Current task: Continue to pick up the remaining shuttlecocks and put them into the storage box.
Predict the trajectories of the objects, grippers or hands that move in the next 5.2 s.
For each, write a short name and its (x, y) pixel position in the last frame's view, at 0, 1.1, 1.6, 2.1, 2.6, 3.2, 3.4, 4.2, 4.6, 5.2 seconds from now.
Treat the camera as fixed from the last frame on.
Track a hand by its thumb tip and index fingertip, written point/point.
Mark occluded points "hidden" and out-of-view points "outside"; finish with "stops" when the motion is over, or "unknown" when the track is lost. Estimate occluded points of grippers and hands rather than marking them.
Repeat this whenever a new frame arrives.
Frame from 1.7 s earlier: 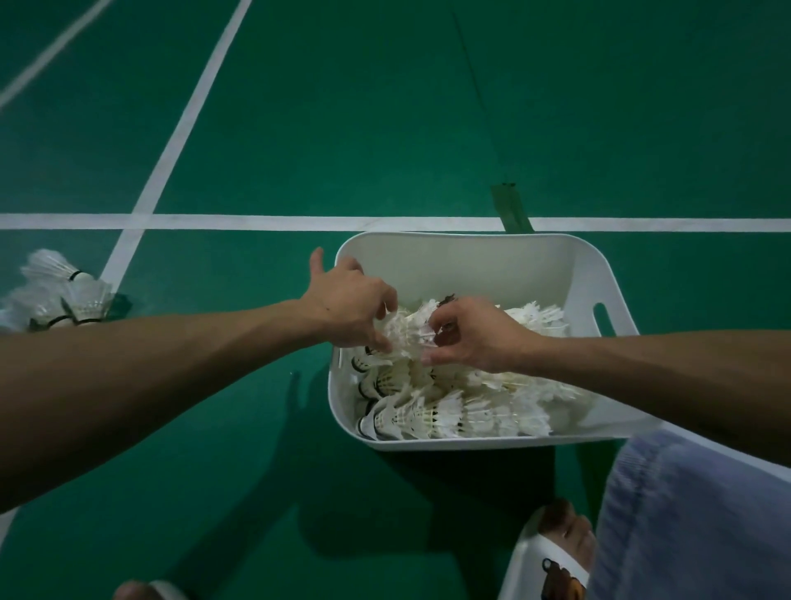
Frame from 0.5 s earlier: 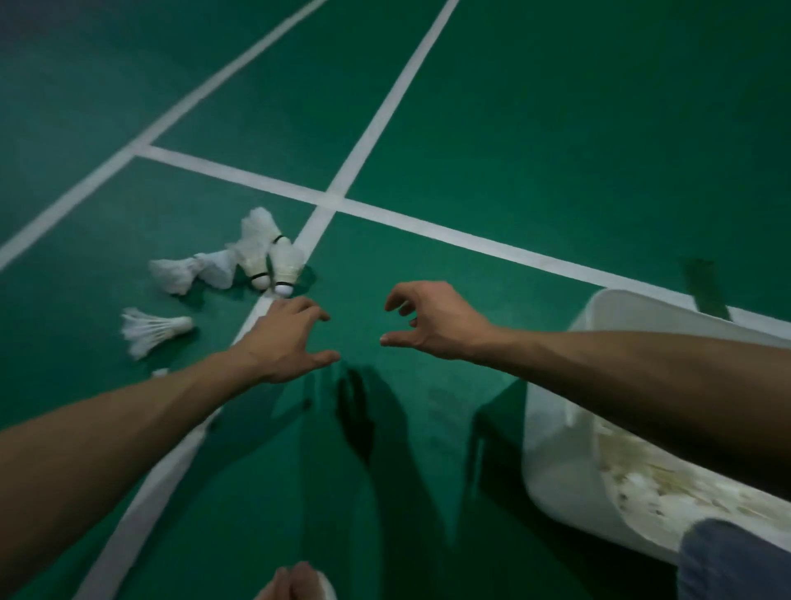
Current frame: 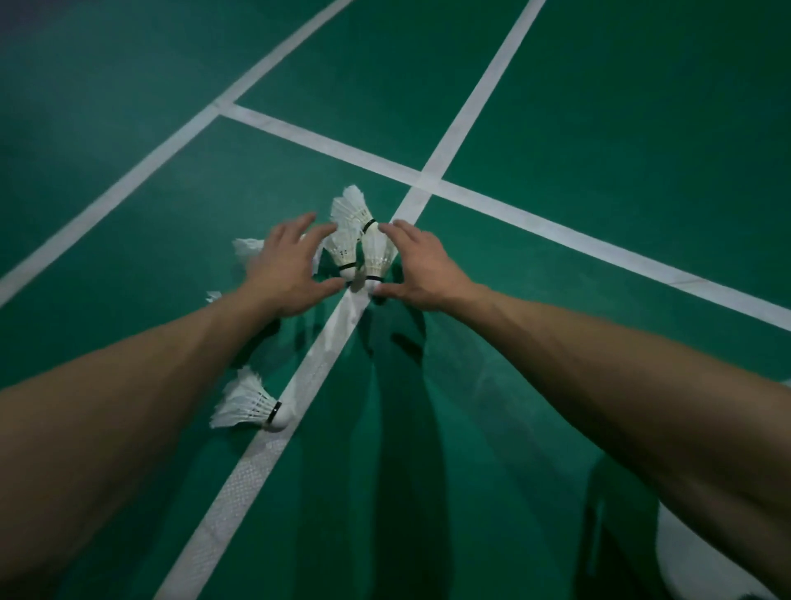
white feather shuttlecock with black band: (376, 257) (408, 288) (424, 283) (622, 297) outside outside outside hidden hidden hidden
white feather shuttlecock with black band: (342, 251) (331, 240) (345, 252) (523, 264) outside outside outside outside outside outside
white plastic shuttlecock with blue band: hidden hidden hidden (543, 328) outside outside outside outside outside outside
left hand: (345, 279)/(331, 222) (352, 262)/(330, 219) (346, 273)/(342, 259) (519, 320)/(513, 279) outside outside outside outside outside outside
right hand: (371, 289)/(383, 225) (418, 295)/(423, 284) (439, 289)/(444, 278) (653, 301)/(665, 288) outside outside outside outside outside outside

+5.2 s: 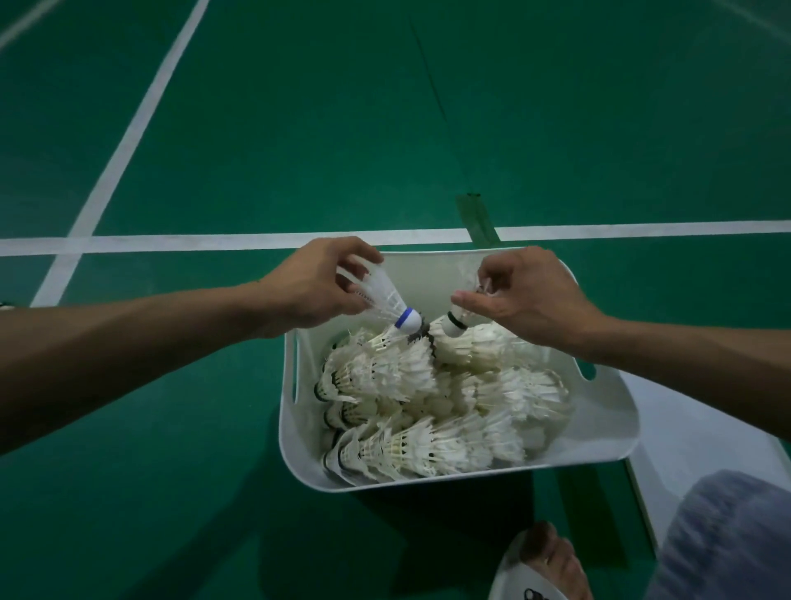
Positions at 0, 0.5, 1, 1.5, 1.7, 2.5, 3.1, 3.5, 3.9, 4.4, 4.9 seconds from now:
white feather shuttlecock with black band: (467, 309) (465, 347) (446, 371) hidden hidden hidden hidden hidden hidden hidden hidden
white plastic shuttlecock with blue band: (386, 297) (373, 300) (387, 296) (423, 310) (464, 311) (491, 332) (466, 356) (465, 355) (460, 365) hidden hidden
left hand: (367, 307)/(385, 262) (368, 312)/(387, 295) (376, 310)/(391, 289) (417, 315)/(413, 266) (458, 321)/(457, 268) (387, 411)/(441, 334) (379, 386)/(442, 341) (370, 402)/(446, 337) (353, 403)/(442, 340) (336, 323)/(339, 263) (33, 351)/(12, 321)
right hand: (451, 293)/(492, 304) (462, 318)/(475, 344) (444, 347)/(437, 372) (453, 314)/(461, 310) (438, 329)/(440, 263) (489, 323)/(491, 329) (472, 347)/(476, 366) (468, 344)/(467, 364) (461, 366)/(460, 376) (385, 310)/(387, 285) (82, 322)/(92, 288)

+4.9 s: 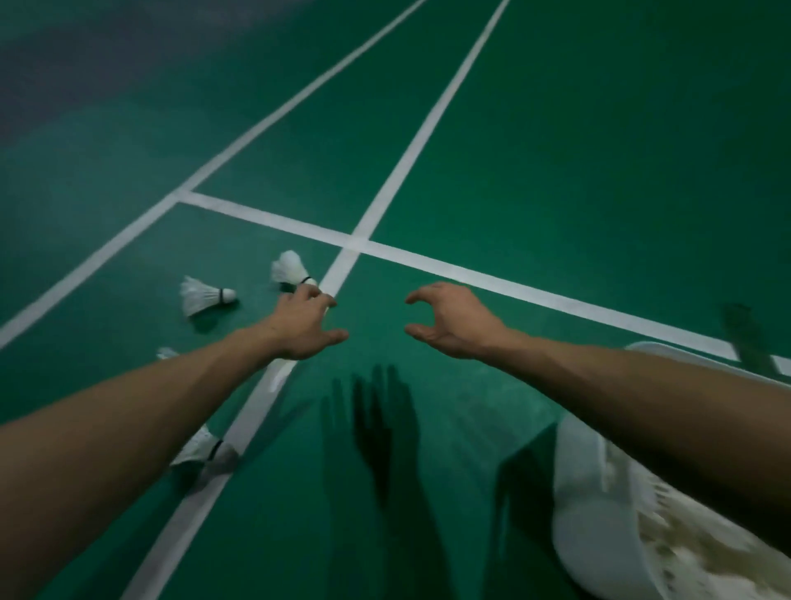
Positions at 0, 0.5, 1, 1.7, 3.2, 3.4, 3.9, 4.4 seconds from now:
white feather shuttlecock with black band: (293, 271) (293, 271) (321, 292) (343, 328) outside outside (767, 506) hidden
white feather shuttlecock with black band: (205, 296) (205, 296) (219, 322) (242, 323) (754, 394) (754, 397) (780, 394) outside
all-white shuttlecock: (168, 355) (168, 355) (168, 355) (224, 361) outside outside outside outside
left hand: (348, 332)/(332, 300) (215, 305)/(197, 287) (206, 334)/(205, 315) (249, 355)/(253, 316) (729, 467)/(775, 393) (731, 470)/(776, 395) (750, 464)/outside outside
right hand: (402, 326)/(406, 298) (280, 304)/(279, 257) (308, 282)/(295, 263) (331, 320)/(324, 309) outside outside outside outside

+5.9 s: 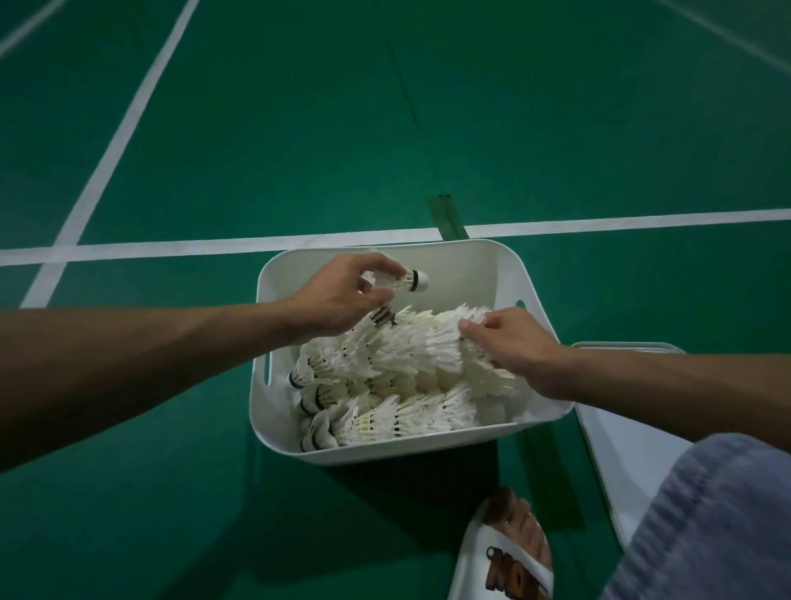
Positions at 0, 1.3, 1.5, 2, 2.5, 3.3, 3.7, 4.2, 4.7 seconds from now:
white feather shuttlecock with black band: (399, 280) (488, 284) (493, 286) (491, 294) (493, 299) (485, 310) (478, 327) (483, 335) (485, 337)
left hand: (397, 289)/(409, 272) (442, 378)/(489, 328) (438, 361)/(481, 330) (429, 341)/(467, 299) (432, 343)/(464, 291) (426, 335)/(451, 287) (435, 354)/(469, 297) (343, 364)/(420, 316) (350, 373)/(423, 326)
right hand: (460, 317)/(477, 353) (467, 296)/(489, 257) (472, 301)/(491, 260) (476, 304)/(491, 305) (497, 289)/(494, 302) (491, 304)/(485, 308) (473, 315)/(463, 326) (496, 335)/(500, 342) (489, 333)/(486, 344)

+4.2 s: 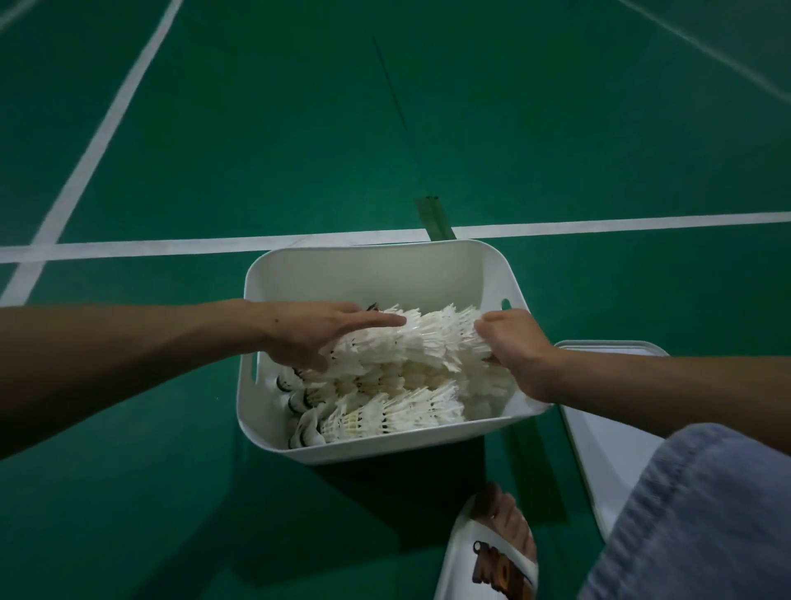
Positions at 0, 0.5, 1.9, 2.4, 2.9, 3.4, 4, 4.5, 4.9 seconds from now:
white feather shuttlecock with black band: hidden hidden outside outside (351, 281) (493, 284) (490, 274) (466, 310) (463, 329)
left hand: (331, 363)/(407, 314) (338, 372)/(411, 324) outside outside (328, 273)/(323, 241) (444, 375)/(475, 313) (427, 340)/(460, 301) (429, 329)/(461, 267) (334, 372)/(407, 315)
right hand: (482, 333)/(485, 340) (475, 331)/(473, 342) outside outside (339, 306)/(331, 277) (494, 285)/(507, 287) (495, 278)/(502, 283) (474, 304)/(469, 318) (485, 327)/(474, 323)

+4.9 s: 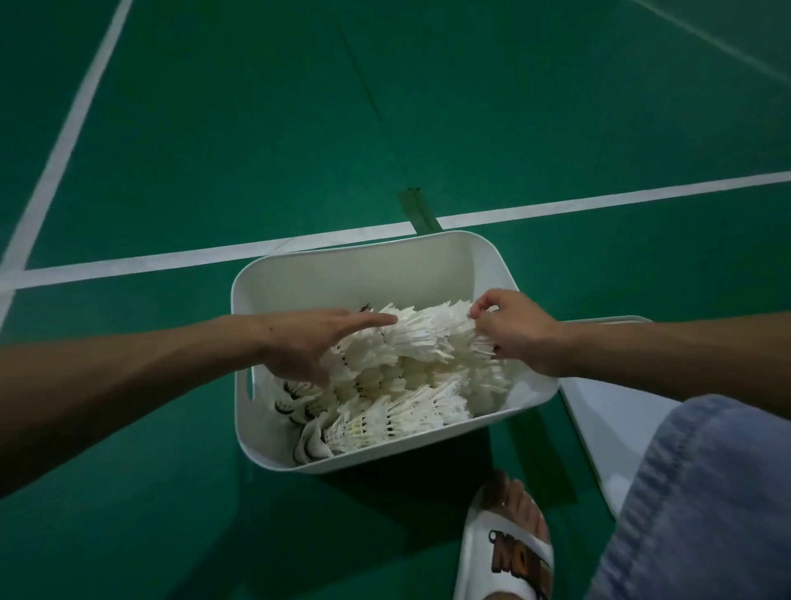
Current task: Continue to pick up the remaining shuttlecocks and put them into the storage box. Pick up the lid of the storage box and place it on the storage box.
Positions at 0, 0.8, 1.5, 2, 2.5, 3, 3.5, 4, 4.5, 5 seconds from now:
white plastic storage box lid: (624, 408) (624, 408) (624, 408) (745, 391) outside (650, 183) (428, 259) (398, 336) (405, 346) (399, 348)
left hand: (332, 381)/(402, 316) (479, 315)/(485, 253) (625, 378)/(628, 343) (611, 378)/(624, 311) (618, 255)/(567, 192) (450, 175)/(442, 161) (287, 274)/(263, 263) (260, 363)/(242, 309) (270, 372)/(242, 308) (272, 369)/(232, 293)
right hand: (482, 321)/(470, 318) (504, 278)/(516, 252) (692, 458)/(738, 457) (674, 472)/(721, 465) (720, 307)/outside (686, 235)/(704, 248) (540, 285)/(541, 229) (489, 321)/(504, 279) (502, 334)/(510, 307) (481, 326)/(506, 289)

